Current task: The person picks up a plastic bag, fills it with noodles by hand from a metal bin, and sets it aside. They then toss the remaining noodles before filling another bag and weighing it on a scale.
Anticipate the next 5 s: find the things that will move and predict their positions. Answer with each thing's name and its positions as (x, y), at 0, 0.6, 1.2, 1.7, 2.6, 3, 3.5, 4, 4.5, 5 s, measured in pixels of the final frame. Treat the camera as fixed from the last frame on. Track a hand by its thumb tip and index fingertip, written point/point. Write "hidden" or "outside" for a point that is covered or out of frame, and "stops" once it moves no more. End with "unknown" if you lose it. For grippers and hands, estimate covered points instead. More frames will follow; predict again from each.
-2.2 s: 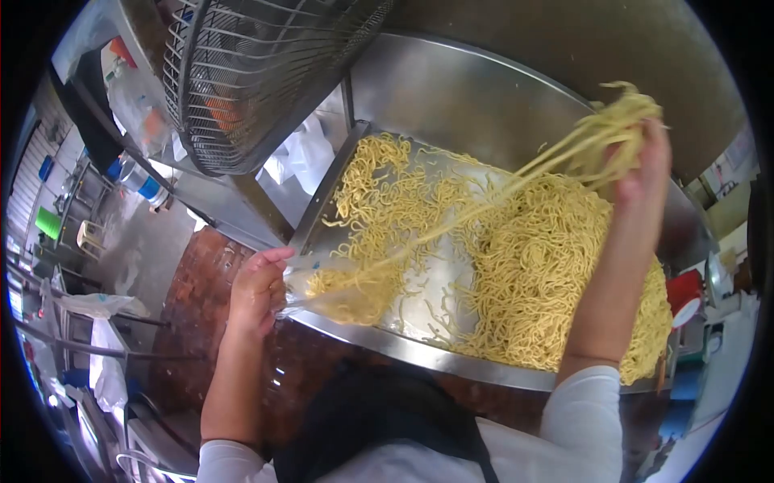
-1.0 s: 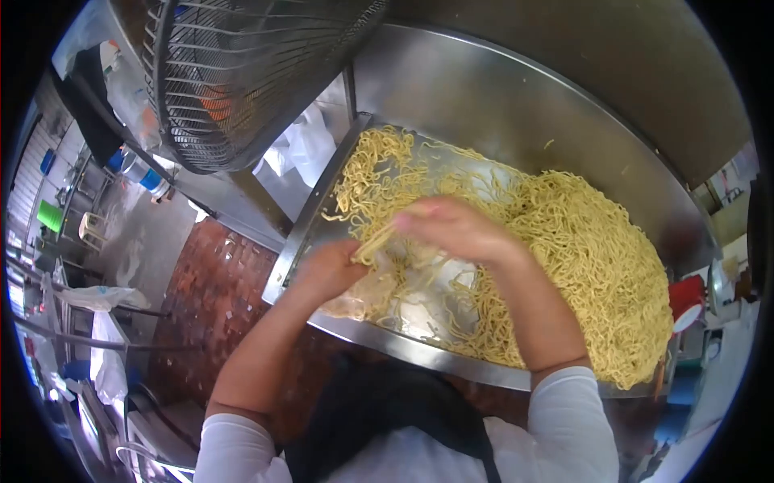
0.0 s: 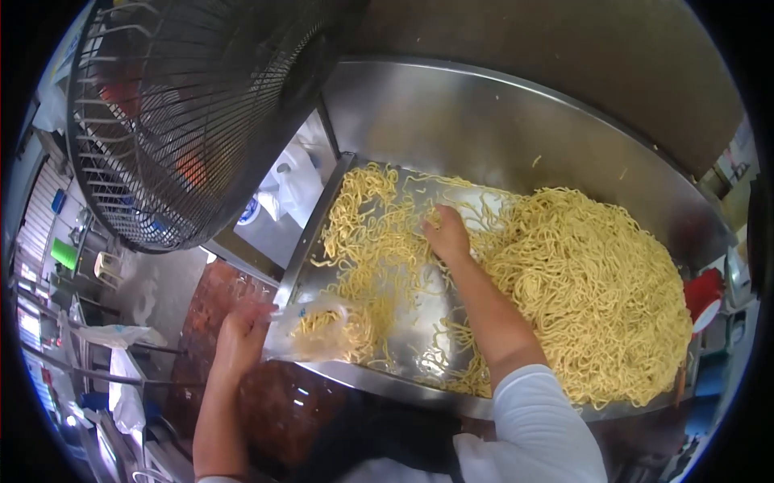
clear plastic bag of noodles: (317, 331) (321, 331) (324, 326) (320, 327) (313, 335) (309, 337) (289, 329) (311, 316) (321, 326) (314, 322)
left hand: (264, 315)/(270, 306) (264, 334)/(271, 325) (274, 328)/(282, 333) (273, 329)/(280, 326) (272, 332)/(284, 330) (258, 307)/(271, 310) (234, 299)/(249, 309) (249, 282)/(271, 284) (265, 271)/(281, 272) (262, 277)/(277, 280)
right hand: (425, 220)/(438, 201) (405, 241)/(408, 244) (379, 175)/(394, 161) (361, 241)/(359, 235) (406, 153)/(408, 144) (620, 197)/(625, 181) (360, 315)/(352, 267) (373, 267)/(376, 246) (287, 255)/(280, 238) (300, 287)/(299, 277)

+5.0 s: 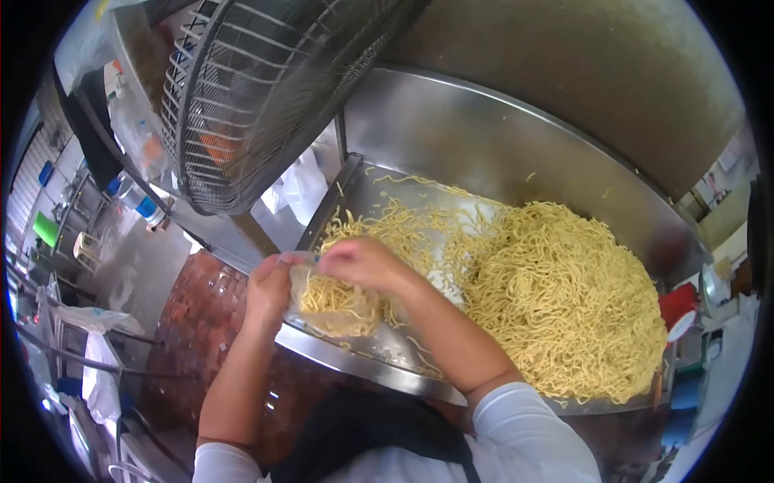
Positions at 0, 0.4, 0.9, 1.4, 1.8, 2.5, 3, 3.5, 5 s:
clear plastic bag of noodles: (335, 303) (334, 301) (336, 305) (336, 305) (331, 307) (347, 306) (330, 307) (329, 323) (321, 310)
left hand: (288, 255)/(301, 261) (272, 279)/(285, 287) (278, 292)/(289, 301) (278, 287)/(289, 298) (271, 293)/(282, 302) (281, 259)/(300, 263) (280, 265)/(292, 262) (281, 275)/(292, 278) (238, 290)/(253, 294)
right hand: (327, 267)/(323, 259) (446, 234)/(464, 232) (415, 230)/(435, 220) (406, 216)/(420, 207) (336, 256)/(335, 245) (380, 266)/(384, 258) (316, 332)/(307, 318) (364, 324)/(363, 318) (312, 278)/(320, 275)

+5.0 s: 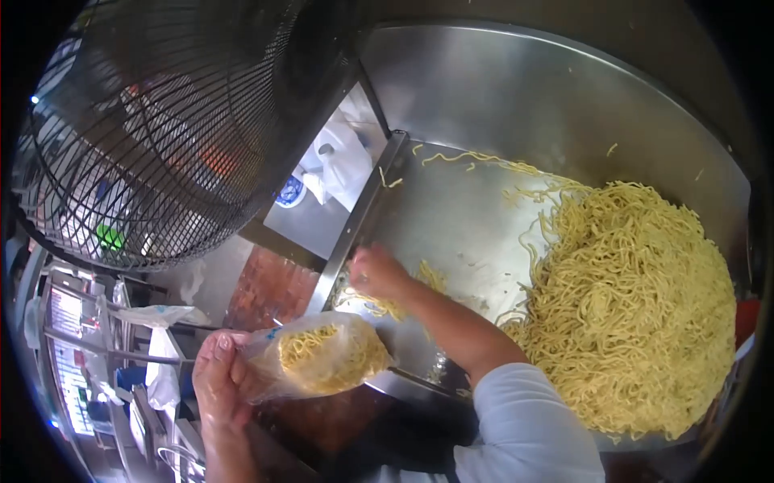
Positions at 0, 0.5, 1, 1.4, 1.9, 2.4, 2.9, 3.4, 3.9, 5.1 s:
clear plastic bag of noodles: (322, 354) (284, 372) (365, 340) (351, 352) (374, 316) (267, 375) (231, 401) (356, 347) (350, 335) (356, 337)
left hand: (222, 336)/(240, 339) (185, 331)/(202, 335) (281, 295)/(295, 289) (300, 272)/(324, 276) (317, 298)/(312, 277) (149, 343)/(156, 341) (140, 369)/(148, 371) (283, 316)/(294, 327) (280, 301)/(307, 293) (271, 314)/(294, 315)
right hand: (351, 284)/(361, 278) (378, 350)/(362, 310) (442, 276)/(446, 263) (331, 286)/(338, 268) (459, 263)/(467, 262) (377, 275)/(393, 248) (325, 349)/(331, 335) (426, 370)/(443, 377) (327, 306)/(331, 300) (501, 388)/(514, 389)

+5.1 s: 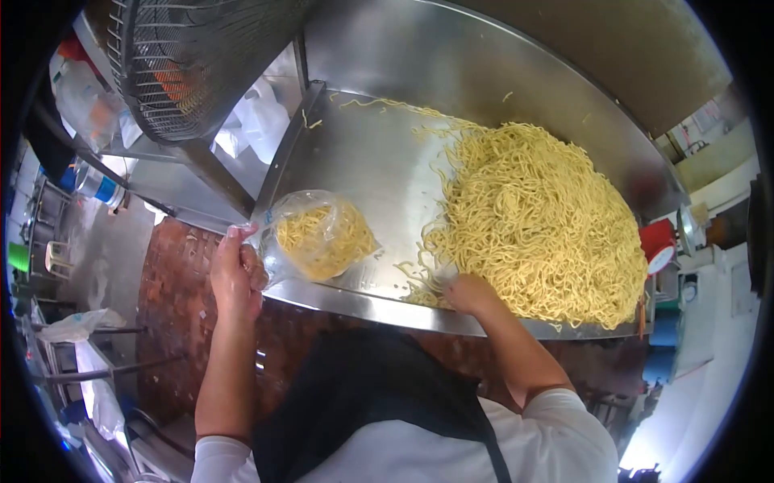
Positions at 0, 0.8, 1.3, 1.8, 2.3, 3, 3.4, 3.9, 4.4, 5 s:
clear plastic bag of noodles: (319, 235) (322, 231) (317, 233) (316, 231) (303, 237) (415, 302) (567, 372) (659, 261) (641, 213) (643, 214)
pile of yellow noodles: (541, 226) (541, 226) (541, 226) (541, 226) (541, 226) (541, 226) (541, 226) (541, 226) (541, 226) (501, 230)
left hand: (232, 226)/(252, 227) (239, 211)/(262, 211) (229, 214)/(248, 213) (250, 204)/(268, 205) (240, 200)/(255, 189) (418, 240)/(419, 265) (630, 317)/(624, 334) (574, 294)/(562, 268) (567, 274)/(559, 251) (501, 263)/(484, 264)
right hand: (443, 289)/(453, 291) (418, 278)/(417, 283) (417, 259)/(418, 252) (354, 285)/(367, 289) (289, 213)/(288, 201) (450, 323)/(496, 281) (584, 353)/(593, 323) (695, 239)/(695, 237) (654, 208)/(656, 203) (518, 211)/(518, 202)

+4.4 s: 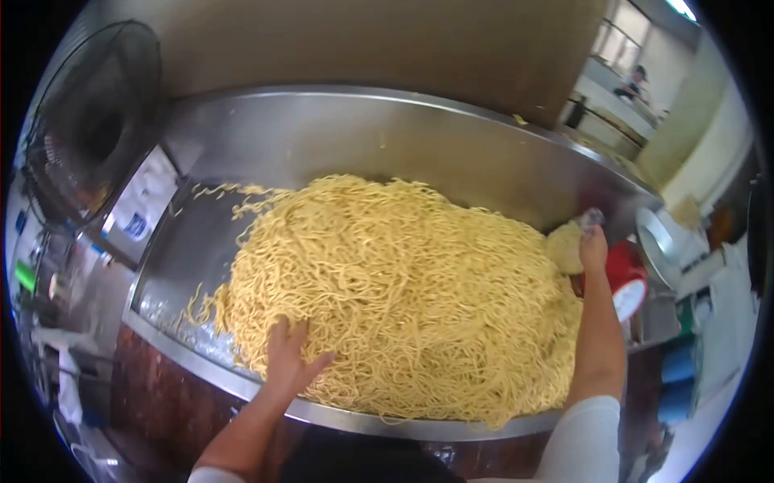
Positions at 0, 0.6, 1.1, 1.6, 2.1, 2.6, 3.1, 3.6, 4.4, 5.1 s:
pile of yellow noodles: (399, 299) (358, 298) (324, 287) (332, 288) (334, 291) (323, 291) (314, 288) (279, 279) (322, 282) (376, 297)
left hand: (325, 352)/(302, 322) (271, 331)/(263, 331) (208, 308)/(207, 298) (226, 254)/(227, 246) (221, 218)/(219, 221) (202, 211)/(204, 213) (212, 324)/(200, 287) (131, 168)/(143, 162) (197, 277)/(193, 260) (265, 359)/(239, 326)
right hand: (583, 231)/(587, 222) (334, 276)/(347, 265) (248, 291)/(266, 280) (329, 301)/(334, 271) (289, 264)/(297, 266) (290, 279)/(298, 260) (289, 325)/(306, 303) (294, 217)/(312, 199) (238, 329)/(244, 317) (499, 307)/(511, 278)

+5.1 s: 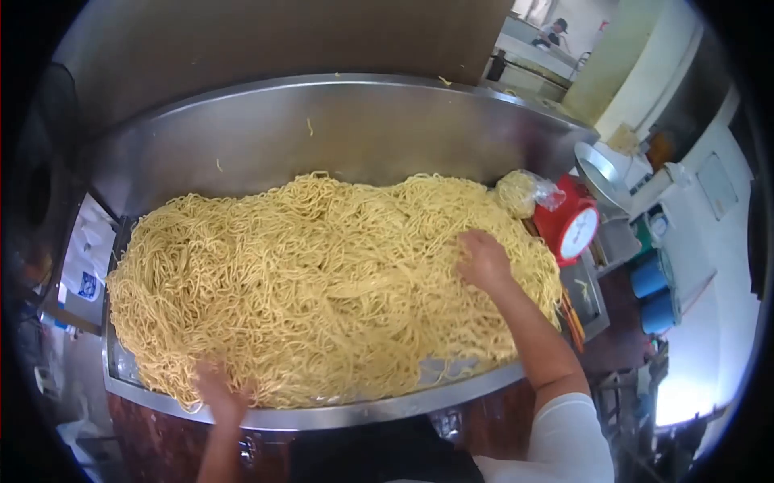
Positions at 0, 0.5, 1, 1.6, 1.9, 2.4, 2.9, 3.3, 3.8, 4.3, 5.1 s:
pile of yellow noodles: (336, 287) (360, 272) (368, 279) (382, 280) (390, 282) (331, 293) (343, 313) (345, 303) (341, 300) (329, 299) (318, 304)
left hand: (252, 381)/(216, 356) (316, 271)/(303, 262) (300, 328)/(288, 317) (377, 260)/(383, 260) (266, 158)/(298, 162) (356, 317)/(327, 304) (275, 303)/(265, 285) (378, 332)/(374, 333) (365, 349)/(367, 340) (358, 356)/(355, 352) (274, 343)/(264, 336)
right hand: (460, 264)/(464, 234) (419, 309)/(416, 292) (420, 281)/(413, 271) (405, 275)/(402, 277) (469, 252)/(463, 234) (361, 317)/(354, 292) (411, 292)/(406, 268) (418, 318)/(415, 305) (421, 298)/(420, 286) (366, 316)/(376, 315) (388, 248)/(373, 258)

